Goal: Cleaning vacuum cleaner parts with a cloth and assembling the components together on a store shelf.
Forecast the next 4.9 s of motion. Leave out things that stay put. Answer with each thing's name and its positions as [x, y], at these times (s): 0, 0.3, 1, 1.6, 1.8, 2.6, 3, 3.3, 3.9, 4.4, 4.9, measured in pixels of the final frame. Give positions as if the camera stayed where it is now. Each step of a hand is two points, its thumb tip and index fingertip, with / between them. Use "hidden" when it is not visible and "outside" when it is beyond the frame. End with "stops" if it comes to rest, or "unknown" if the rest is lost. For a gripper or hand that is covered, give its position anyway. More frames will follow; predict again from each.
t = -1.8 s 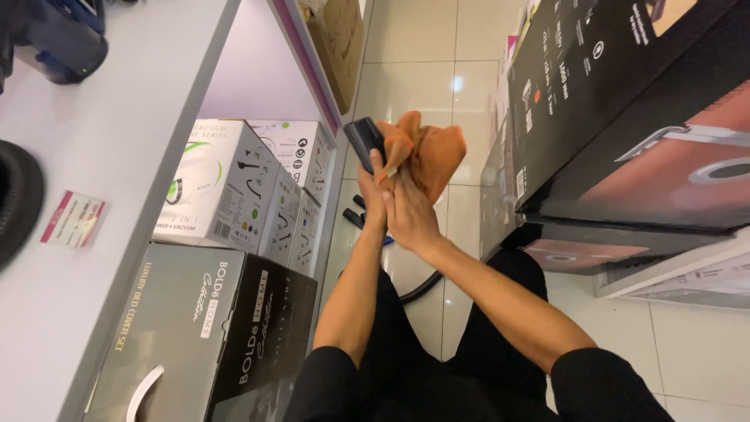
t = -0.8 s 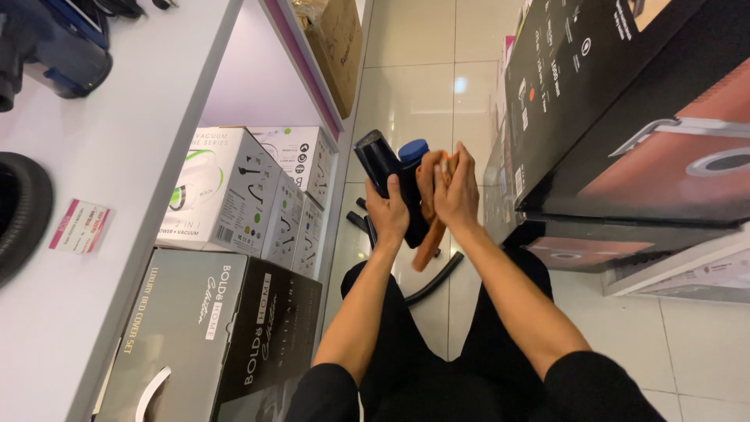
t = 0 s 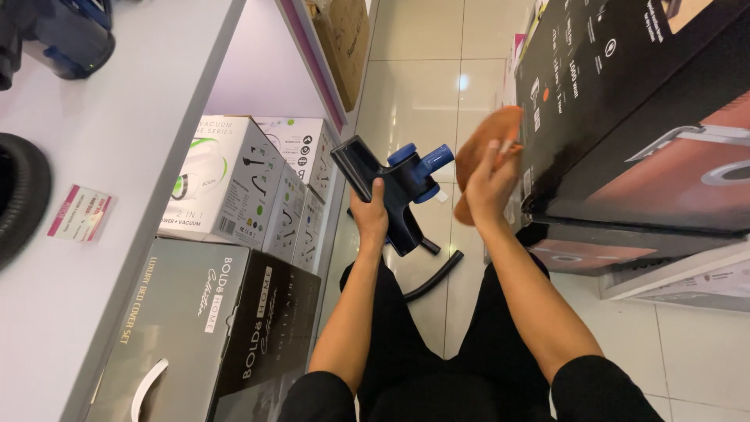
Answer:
black and blue vacuum floor head: [393, 188] [400, 186] [395, 162] [393, 168] [394, 160] [415, 164] [410, 161] [398, 172] [399, 172] [402, 180] [391, 161]
orange cleaning cloth: [484, 152] [431, 170] [452, 211] [426, 217] [457, 213] [443, 219] [434, 227] [447, 204] [433, 156] [475, 210] [460, 210]
left hand: [380, 176]/[370, 176] [396, 171]/[385, 177] [397, 158]/[382, 160] [400, 173]/[383, 176] [400, 171]/[383, 175] [423, 183]/[402, 184] [415, 179]/[395, 182] [385, 158]/[370, 164] [395, 146]/[384, 158] [396, 154]/[385, 163] [399, 150]/[368, 153]
right hand: [490, 145]/[494, 130] [423, 180]/[433, 165] [436, 164]/[445, 164] [441, 170]/[450, 170] [457, 167]/[453, 157] [443, 171]/[443, 170] [434, 172]/[434, 173] [457, 150]/[459, 157] [431, 158]/[431, 155] [440, 158]/[441, 150] [420, 162]/[444, 159]

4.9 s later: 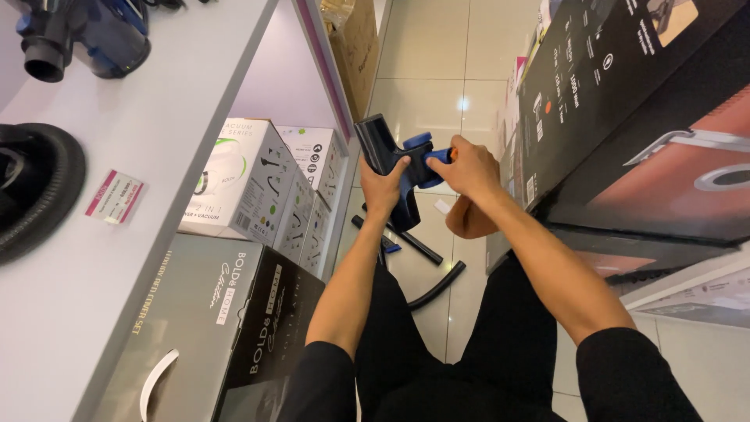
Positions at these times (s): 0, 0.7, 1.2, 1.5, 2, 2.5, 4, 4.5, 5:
black and blue vacuum floor head: [402, 166] [404, 178] [402, 172] [402, 176] [396, 169] [401, 172] [406, 173] [413, 187] [386, 186]
orange cleaning cloth: [466, 215] [461, 208] [457, 241] [457, 185] [477, 230] [464, 216] [413, 184] [442, 248] [422, 235]
left hand: [410, 155]/[380, 158] [403, 161]/[389, 161] [409, 159]/[387, 159] [408, 155]/[389, 161] [405, 153]/[377, 153] [406, 162]/[382, 165] [391, 167]/[394, 163] [390, 173]/[407, 183] [354, 189]/[375, 189]
right hand: [429, 168]/[451, 167] [440, 165]/[449, 146] [438, 173]/[445, 171] [452, 181]/[445, 180] [449, 179]/[443, 178] [444, 158]/[446, 158] [414, 189]/[408, 161] [391, 168]/[404, 140] [412, 209]/[400, 200]

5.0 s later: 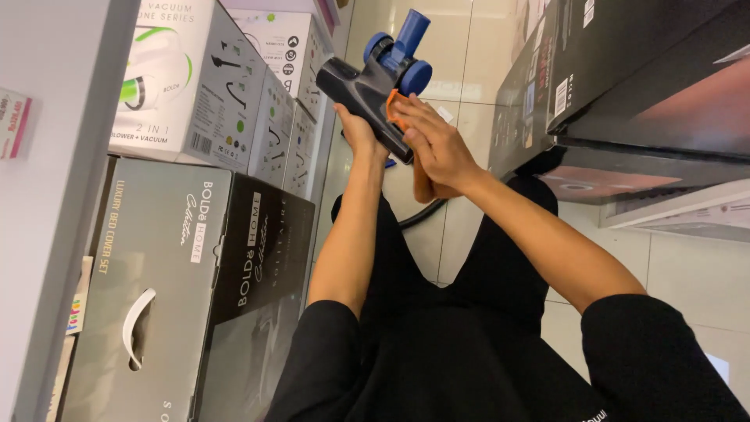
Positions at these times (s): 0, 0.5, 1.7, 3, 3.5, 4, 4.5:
black and blue vacuum floor head: [377, 94] [370, 105] [347, 116] [256, 39] outside outside outside
orange cleaning cloth: [420, 158] [422, 174] [434, 159] [379, 41] outside outside outside
black extension tube: [373, 179] [373, 179] [415, 59] [440, 148] stops
left hand: [338, 97]/[364, 98] [348, 108]/[352, 110] [342, 117]/[337, 127] [277, 32]/[279, 28] outside outside outside
right hand: [408, 125]/[394, 114] [405, 164]/[405, 149] [404, 118]/[414, 112] outside outside unknown

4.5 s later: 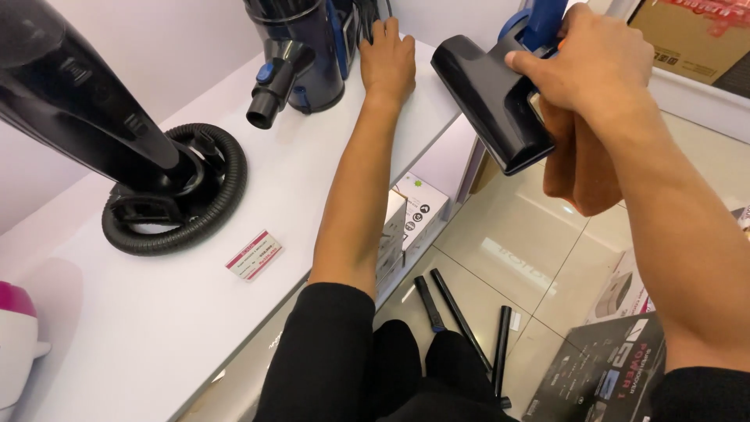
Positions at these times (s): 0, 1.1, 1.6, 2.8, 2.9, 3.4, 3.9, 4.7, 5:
black and blue vacuum floor head: [502, 89] [441, 66] [439, 48] outside outside outside outside outside outside
orange cleaning cloth: [580, 158] [498, 133] [515, 160] [484, 95] [478, 76] [343, 36] [397, 21] [332, 116] [320, 115]
blue handheld vacuum body: [305, 49] [305, 49] [275, 17] [253, 23] [254, 27] [236, 22] [243, 7] [236, 29] [236, 29]
bundled black power cord: [370, 14] outside outside outside outside outside outside outside [344, 7]
left hand: [409, 68]/[405, 47] [377, 73]/[368, 67] outside [278, 8]/outside [274, 6]/outside outside outside [355, 57]/[331, 35] [334, 50]/[324, 42]
right hand: [510, 57]/[561, 45] [444, 35]/[470, 14] [425, 115]/[464, 72] [423, 81]/[423, 36] [386, 34]/outside outside outside [405, 45]/[433, 11] [405, 46]/[433, 18]

